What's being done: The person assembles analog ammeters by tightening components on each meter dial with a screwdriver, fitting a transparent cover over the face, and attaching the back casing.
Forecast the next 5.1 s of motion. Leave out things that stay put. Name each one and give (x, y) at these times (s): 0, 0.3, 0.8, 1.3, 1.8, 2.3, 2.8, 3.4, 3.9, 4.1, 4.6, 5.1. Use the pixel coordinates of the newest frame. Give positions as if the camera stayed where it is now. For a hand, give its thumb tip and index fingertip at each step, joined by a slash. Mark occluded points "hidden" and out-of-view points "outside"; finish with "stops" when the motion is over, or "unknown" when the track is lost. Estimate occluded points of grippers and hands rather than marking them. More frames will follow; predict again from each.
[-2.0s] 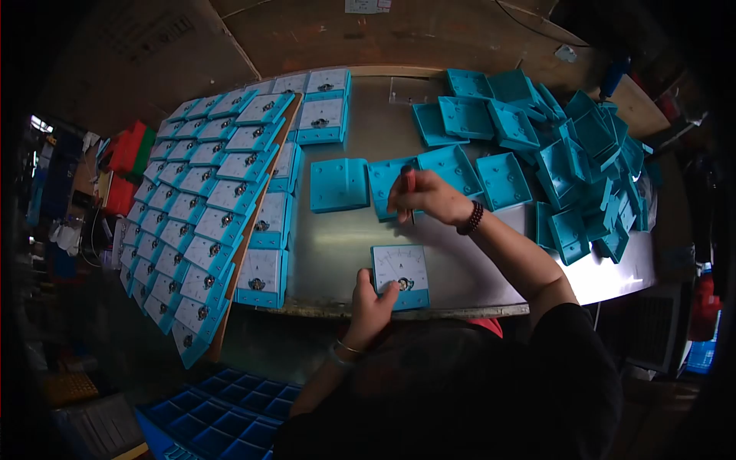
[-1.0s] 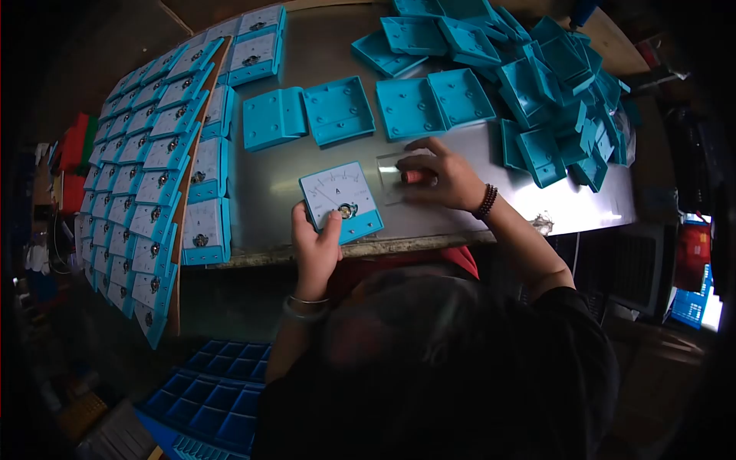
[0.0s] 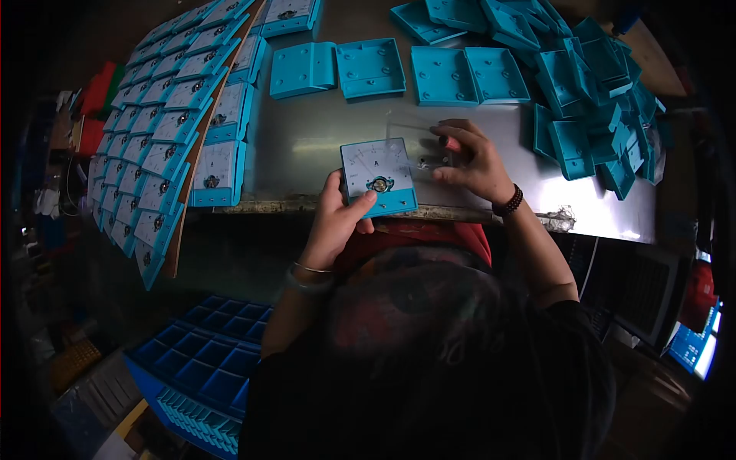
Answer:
red-handled screwdriver: (449, 144) (401, 168) (398, 169) (458, 147) (458, 184) (436, 158) (310, 174) (256, 149) (264, 160) (267, 159) (303, 170) (314, 47)
teal ammeter with white dial: (378, 178) (378, 177) (378, 180) (388, 180) (398, 186) (372, 172) (262, 178) (220, 182) (219, 192) (220, 191) (236, 155) (275, 54)
transparent cover: (419, 143) (382, 165) (379, 169) (387, 169) (398, 173) (369, 157) (295, 170) (214, 191) (213, 200) (213, 198) (230, 166) (277, 46)
teal back casing: (302, 69) (302, 69) (302, 69) (302, 69) (302, 69) (302, 69) (302, 69) (265, 157) (264, 166) (266, 164) (270, 133) (288, 74)
left hand: (371, 190)/(361, 173) (372, 195)/(362, 175) (367, 189)/(364, 181) (366, 189)/(370, 177) (364, 200)/(378, 173) (345, 185)/(356, 175) (272, 193)/(255, 153) (255, 201)/(220, 148) (265, 219)/(213, 156) (270, 221)/(210, 154) (274, 166)/(226, 128) (166, 300)/(167, 292)
right hand: (438, 177)/(436, 132) (400, 195)/(391, 154) (406, 199)/(393, 158) (430, 168)/(412, 150) (408, 211)/(399, 190) (409, 165)/(385, 163) (317, 200)/(286, 177) (269, 201)/(238, 139) (281, 221)/(240, 150) (286, 221)/(245, 146) (281, 198)/(274, 141) (295, 53)/(309, 59)

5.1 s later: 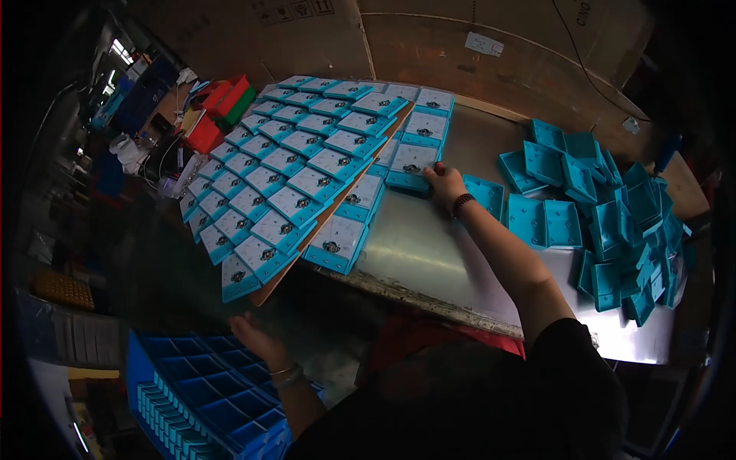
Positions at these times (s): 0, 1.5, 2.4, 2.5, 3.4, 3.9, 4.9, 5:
red-handled screwdriver: (439, 170) (552, 226) (504, 274) (499, 275) (499, 264) (485, 142) (468, 135) (443, 161)
teal back casing: (409, 183) (394, 183) stops
teal ammeter with white dial: (238, 277) (251, 310) (459, 275) (458, 275) (458, 276) stops
transparent cover: hidden hidden hidden hidden hidden hidden (472, 124) (453, 148)
left hand: (236, 319)/(236, 312) (250, 328)/(247, 322) (455, 277)/(445, 277) stops
right hand: (425, 170)/(433, 178) (547, 233)/(549, 227) (486, 277)/(488, 272) (479, 277)/(484, 274) (478, 271)/(482, 268) (496, 145)/(494, 144) (464, 140)/(476, 139) (446, 169)/(454, 161)

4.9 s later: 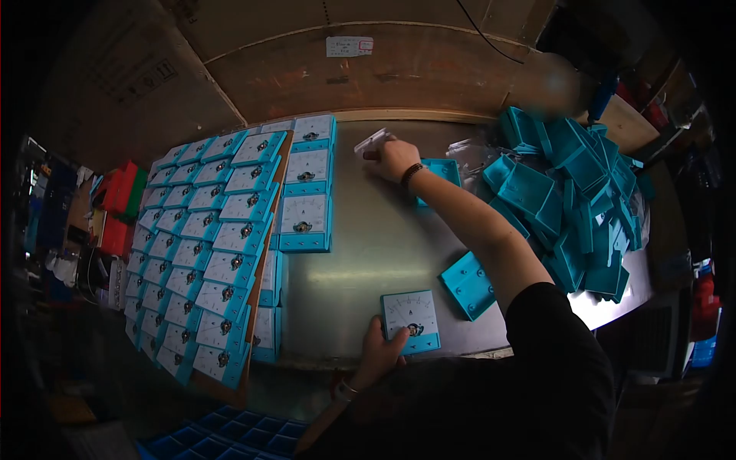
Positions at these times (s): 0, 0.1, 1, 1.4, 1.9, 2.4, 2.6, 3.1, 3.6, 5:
red-handled screwdriver: (371, 155) (352, 193) (436, 276) (426, 290) (407, 307) (401, 331) (399, 336) (433, 330) (446, 350) (471, 282)
teal back casing: (469, 284) (469, 284) (469, 284) (469, 284) (469, 284) (469, 284) (469, 284) (469, 284) (469, 284) (462, 305)
teal ammeter with white dial: (411, 321) (410, 322) (390, 345) (388, 345) (384, 345) (386, 344) (386, 345) (391, 353) (400, 364) (364, 363)
transparent cover: (373, 143) (358, 177) (400, 293) (400, 293) (384, 315) (386, 338) (386, 339) (388, 347) (398, 357) (353, 377)
left hand: (407, 331)/(394, 327) (405, 330)/(394, 326) (387, 351)/(377, 348) (384, 351)/(375, 348) (376, 356)/(372, 347) (382, 360)/(374, 342) (382, 360)/(375, 343) (373, 375)/(374, 356) (377, 385)/(383, 358) (359, 382)/(345, 331)
right hand: (369, 164)/(382, 155) (357, 202)/(364, 189) (422, 286)/(427, 281) (415, 299)/(420, 295) (413, 330)/(397, 297) (414, 353)/(391, 327) (416, 354)/(392, 328) (405, 354)/(393, 343) (409, 375)/(400, 358) (473, 290)/(477, 285)

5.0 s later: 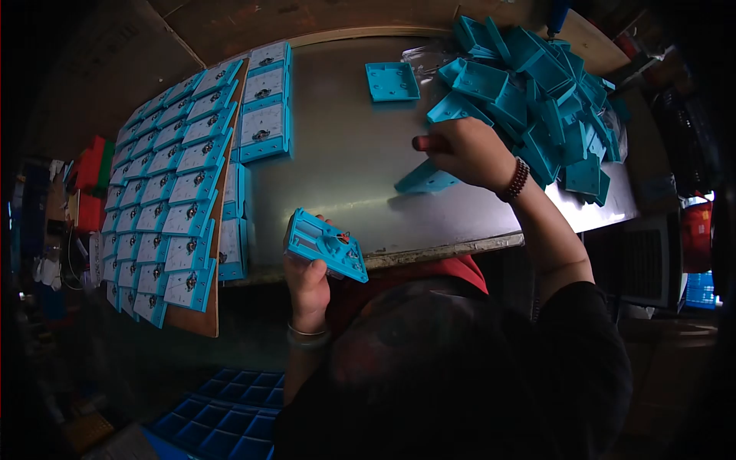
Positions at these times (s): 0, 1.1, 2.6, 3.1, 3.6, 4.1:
red-handled screwdriver: (429, 144) (351, 223) (498, 195) (522, 331) (454, 292) hidden
teal back casing: (427, 177) (330, 232) (288, 181) hidden hidden hidden
teal ammeter with white dial: (327, 245) (320, 243) (267, 177) hidden hidden hidden
transparent cover: (316, 263) (305, 248) (267, 170) hidden hidden hidden
left hand: (321, 262)/(305, 216) (344, 275)/(287, 210) (289, 188)/(268, 162) (520, 253)/(541, 237) (517, 252)/(540, 230) (522, 227)/(533, 216)
right hand: (432, 151)/(437, 147) (366, 283)/(328, 207) (481, 197)/(484, 186) (515, 324)/(515, 323) (454, 296)/(452, 298) (449, 250)/(448, 248)

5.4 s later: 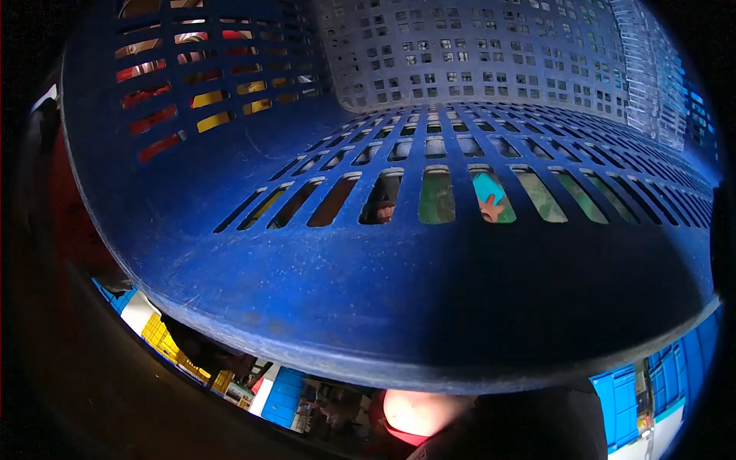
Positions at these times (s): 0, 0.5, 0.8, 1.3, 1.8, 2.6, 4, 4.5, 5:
teal back casing: (490, 193) (497, 201) (503, 208) (526, 237) outside hidden hidden hidden hidden
left hand: (344, 420)/(323, 413) (337, 414)/(319, 403) (339, 425)/(322, 414) outside outside outside outside outside outside
right hand: (420, 206)/(423, 194) (422, 186)/(427, 175) (432, 182)/(437, 173) (469, 447)/(481, 451) outside outside outside outside outside

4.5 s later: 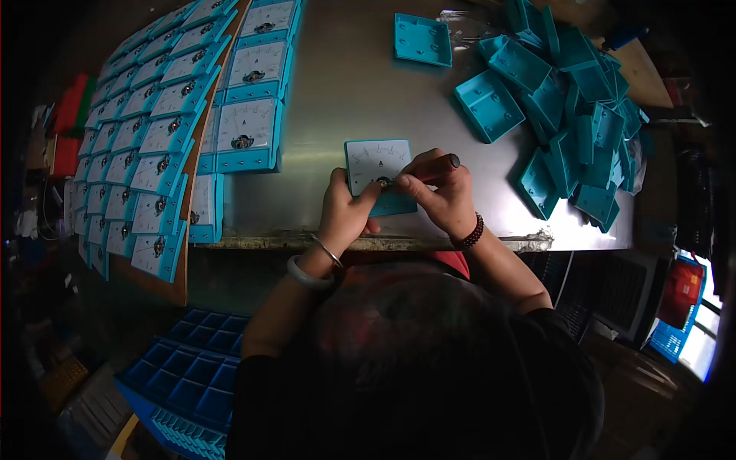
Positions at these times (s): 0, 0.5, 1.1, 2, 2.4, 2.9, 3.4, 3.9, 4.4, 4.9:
red-handled screwdriver: (428, 171) (428, 172) (441, 69) (423, 118) (415, 138) (437, 140) (428, 143) (411, 163) (395, 182) (445, 164)
teal ammeter with white dial: (379, 176) (378, 174) (384, 177) (381, 182) (369, 206) (367, 201) (365, 199) (366, 197) (370, 192) (373, 195)
transparent cover: hidden hidden hidden (468, 10) (390, 131) (392, 137) (392, 137) (377, 159) (375, 179) (372, 183)
left hand: (377, 182)/(361, 182) (373, 180)/(361, 183) (380, 187)/(362, 186) (380, 191)/(361, 187) (368, 214)/(351, 206) (363, 209)/(346, 203) (362, 207)/(345, 202) (357, 208)/(347, 199) (361, 204)/(351, 191) (350, 209)/(351, 203)
right hand: (401, 179)/(410, 176) (402, 182)/(408, 174) (434, 86)/(430, 81) (459, 29)/(468, 8) (409, 148)/(414, 120) (420, 143)/(430, 139) (411, 149)/(420, 143) (406, 188)/(396, 144) (399, 205)/(385, 167) (408, 184)/(401, 161)

